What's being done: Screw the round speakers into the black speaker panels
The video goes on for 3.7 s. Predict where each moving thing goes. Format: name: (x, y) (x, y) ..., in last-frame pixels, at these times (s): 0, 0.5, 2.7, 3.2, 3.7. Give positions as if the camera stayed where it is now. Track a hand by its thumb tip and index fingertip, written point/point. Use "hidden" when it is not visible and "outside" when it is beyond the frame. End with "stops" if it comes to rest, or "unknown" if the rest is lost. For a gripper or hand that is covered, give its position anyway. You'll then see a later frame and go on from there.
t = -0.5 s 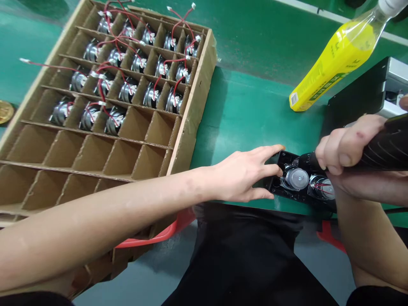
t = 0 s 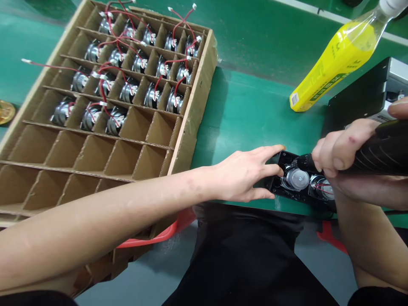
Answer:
black panel with two round speakers: (309, 182) (309, 182) (297, 184) (284, 177) (273, 170)
left hand: (273, 197)/(280, 175) (274, 197)/(280, 176) (286, 192)/(282, 196) unknown

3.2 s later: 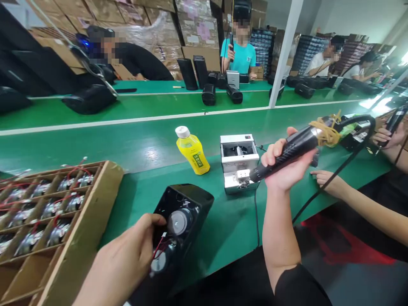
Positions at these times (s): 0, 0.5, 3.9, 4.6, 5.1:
black electric screwdriver: hidden (274, 144) (248, 149) (223, 162) (201, 173)
black panel with two round speakers: (200, 233) (190, 233) (195, 231) stops

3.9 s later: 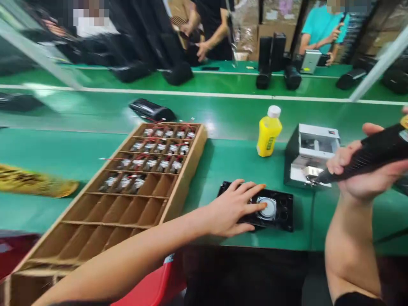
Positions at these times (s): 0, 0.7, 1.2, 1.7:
black electric screwdriver: (373, 152) (343, 158) (320, 163) (311, 160)

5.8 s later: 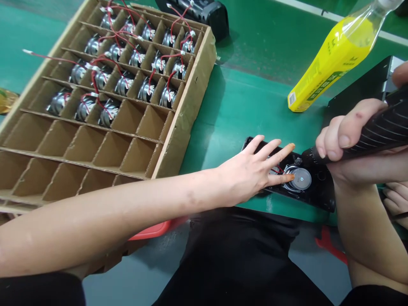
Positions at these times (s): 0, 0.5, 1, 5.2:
black electric screwdriver: hidden (369, 129) (400, 124) hidden
left hand: (266, 186)/(296, 176) (264, 186)/(295, 177) (263, 188)/(294, 177) (267, 191)/(278, 170)

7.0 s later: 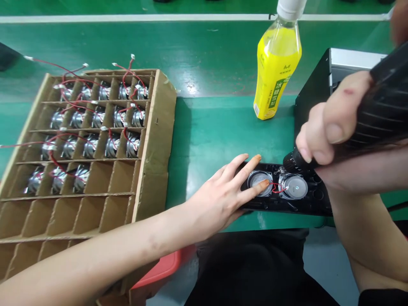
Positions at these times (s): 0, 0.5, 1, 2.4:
left hand: (241, 204)/(267, 183) (242, 207)/(268, 183) (240, 206)/(267, 182) (256, 203)/(267, 186)

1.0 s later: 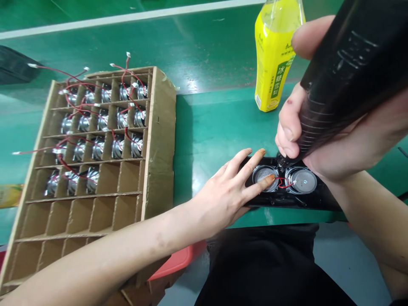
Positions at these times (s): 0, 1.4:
left hand: (246, 202)/(273, 176) (262, 198)/(272, 180)

